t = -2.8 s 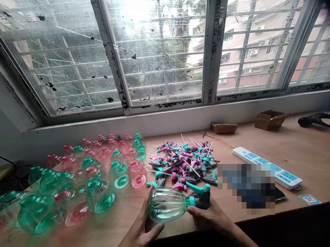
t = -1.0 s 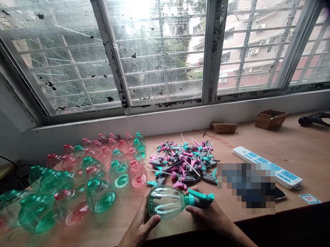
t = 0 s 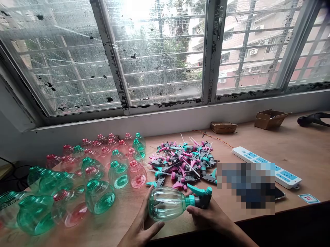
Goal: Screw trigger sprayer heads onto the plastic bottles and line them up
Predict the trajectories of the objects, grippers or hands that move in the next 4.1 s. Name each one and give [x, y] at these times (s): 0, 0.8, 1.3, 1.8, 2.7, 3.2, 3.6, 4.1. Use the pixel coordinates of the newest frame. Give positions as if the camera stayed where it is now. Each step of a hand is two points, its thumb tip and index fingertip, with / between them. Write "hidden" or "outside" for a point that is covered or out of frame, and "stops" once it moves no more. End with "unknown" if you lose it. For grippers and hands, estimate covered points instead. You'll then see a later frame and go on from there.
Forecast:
left hand: [160, 220]/[151, 187] [161, 219]/[151, 186] [163, 226]/[153, 187] [162, 224]/[154, 186] [161, 227]/[152, 186] [161, 226]/[150, 186] [161, 224]/[151, 187] [161, 223]/[152, 186]

